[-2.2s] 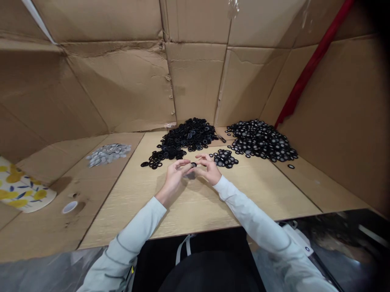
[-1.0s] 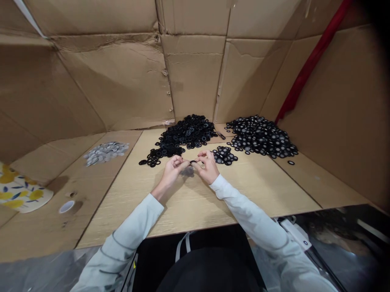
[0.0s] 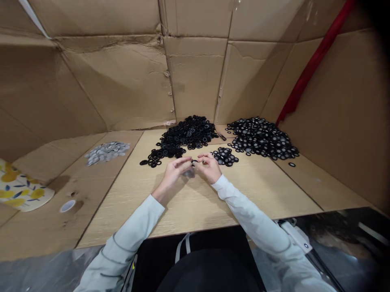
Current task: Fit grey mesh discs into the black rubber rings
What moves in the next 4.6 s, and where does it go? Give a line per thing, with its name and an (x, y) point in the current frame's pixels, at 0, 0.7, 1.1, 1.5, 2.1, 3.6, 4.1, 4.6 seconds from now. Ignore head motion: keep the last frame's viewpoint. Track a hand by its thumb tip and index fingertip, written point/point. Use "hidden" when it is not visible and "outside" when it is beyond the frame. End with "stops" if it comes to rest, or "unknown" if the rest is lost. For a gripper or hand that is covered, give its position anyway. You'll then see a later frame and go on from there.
black rubber ring with grey mesh: (194, 162) (194, 163) (195, 163) (195, 164) (195, 164) (219, 152) hidden hidden
black rubber ring: hidden hidden hidden hidden hidden hidden (165, 161) (180, 170)
left hand: (192, 164)/(192, 158) (193, 165)/(190, 161) (195, 165)/(190, 162) (195, 166)/(189, 165) (190, 163)/(191, 162) (153, 162)/(154, 162) (168, 162)/(171, 159) (183, 170)/(186, 166)
right hand: (193, 163)/(195, 164) (193, 164)/(194, 166) (193, 164)/(194, 166) (195, 165)/(195, 166) (194, 164)/(194, 166) (219, 155)/(216, 153) (188, 177)/(189, 171) (190, 172)/(188, 172)

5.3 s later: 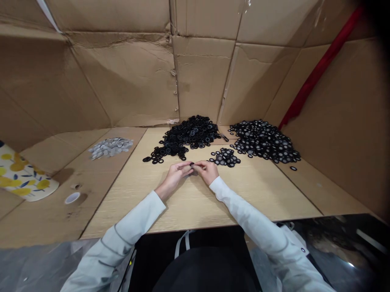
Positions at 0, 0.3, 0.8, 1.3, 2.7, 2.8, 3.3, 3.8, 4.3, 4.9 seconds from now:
left hand: (193, 168)/(192, 163) (196, 170)/(197, 164) (196, 169)/(196, 164) (197, 169)/(197, 164) (194, 165)/(185, 160) (194, 166)/(186, 161) (196, 168)/(195, 164) (193, 163)/(190, 158) (196, 167)/(191, 159) (196, 168)/(195, 163)

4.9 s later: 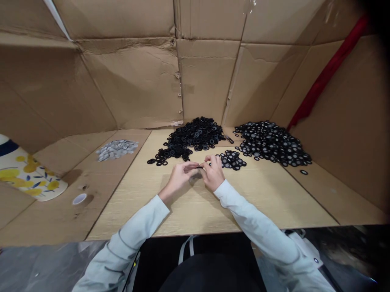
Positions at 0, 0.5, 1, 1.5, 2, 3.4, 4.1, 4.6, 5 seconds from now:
black rubber ring: (200, 167) (199, 165) (198, 164) (201, 166) (200, 166) (223, 156) hidden hidden hidden
black rubber ring: hidden hidden hidden hidden hidden hidden (184, 158) (194, 162) (181, 159)
left hand: (200, 171)/(199, 166) (198, 168)/(195, 158) (198, 167)/(191, 162) (199, 168)/(195, 164) (196, 167)/(201, 165) (162, 163)/(165, 162) (184, 153)/(185, 157) (194, 158)/(194, 161) (179, 153)/(181, 157)
right hand: (201, 169)/(199, 168) (198, 165)/(199, 166) (200, 165)/(200, 165) (201, 166)/(199, 168) (200, 165)/(198, 167) (217, 157)/(216, 156) (197, 169)/(196, 169) (198, 173)/(196, 169) (188, 179)/(187, 171)

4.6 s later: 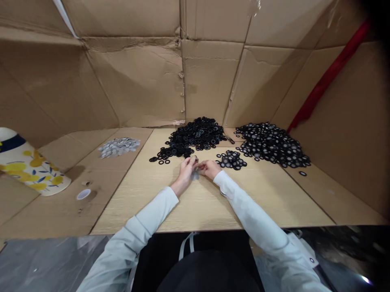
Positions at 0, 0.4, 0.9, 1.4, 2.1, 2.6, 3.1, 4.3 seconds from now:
black rubber ring: (196, 161) (183, 157) (189, 159) (195, 158) (199, 162) (200, 161) (202, 162) (201, 156)
grey mesh disc: hidden hidden (200, 166) (197, 164) (199, 162) (200, 162) (202, 162) (201, 157)
left hand: (196, 156)/(196, 160) (182, 152)/(184, 156) (188, 154)/(189, 157) (196, 155)/(195, 159) (200, 160)/(200, 163) (198, 161)/(200, 165) (202, 162)/(203, 164) (201, 159)/(193, 155)
right hand: (200, 171)/(197, 168) (190, 178)/(189, 169) (197, 171)/(199, 166) (198, 170)/(196, 167) (199, 161)/(198, 160) (199, 162)/(199, 159) (198, 161)/(203, 163) (200, 158)/(201, 160)

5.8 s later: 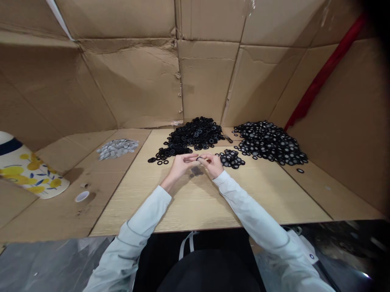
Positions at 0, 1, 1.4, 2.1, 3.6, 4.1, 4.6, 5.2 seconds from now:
black rubber ring: (200, 158) (199, 159) (200, 156) (200, 156) (198, 158) (227, 152) hidden hidden
black rubber ring: (160, 163) (160, 163) (160, 163) (160, 163) (160, 163) hidden hidden (186, 165)
left hand: (201, 163)/(199, 156) (199, 159)/(198, 156) (200, 160)/(199, 154) (199, 158)/(192, 156) (200, 161)/(198, 157) (163, 162)/(164, 161) unknown
right hand: (198, 158)/(198, 161) (200, 161)/(196, 159) (198, 156)/(199, 159) (199, 156)/(200, 157) (202, 162)/(197, 160) (229, 154)/(226, 152) (194, 173)/(192, 168) (192, 174)/(191, 170)

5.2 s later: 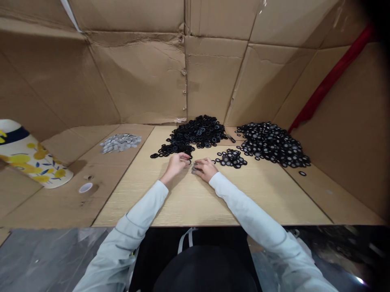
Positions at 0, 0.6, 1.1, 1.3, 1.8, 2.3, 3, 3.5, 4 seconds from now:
black rubber ring: (188, 161) (193, 160) (196, 159) (199, 159) (201, 161) (200, 159) (203, 155) stops
grey mesh disc: (194, 167) (197, 163) (198, 160) (199, 161) (200, 161) (199, 160) (202, 156) stops
left hand: (191, 164)/(191, 158) (193, 161)/(191, 157) (199, 163)/(198, 158) (201, 163)/(198, 158) (203, 166)/(204, 157) (203, 164)/(201, 157) (201, 161)/(196, 152) (199, 158)/(190, 155) (201, 158)/(195, 154)
right hand: (193, 172)/(192, 168) (198, 162)/(195, 163) (198, 162)/(198, 161) (198, 161)/(197, 162) (199, 161)/(199, 163) (198, 159)/(198, 161) (201, 155)/(201, 158) stops

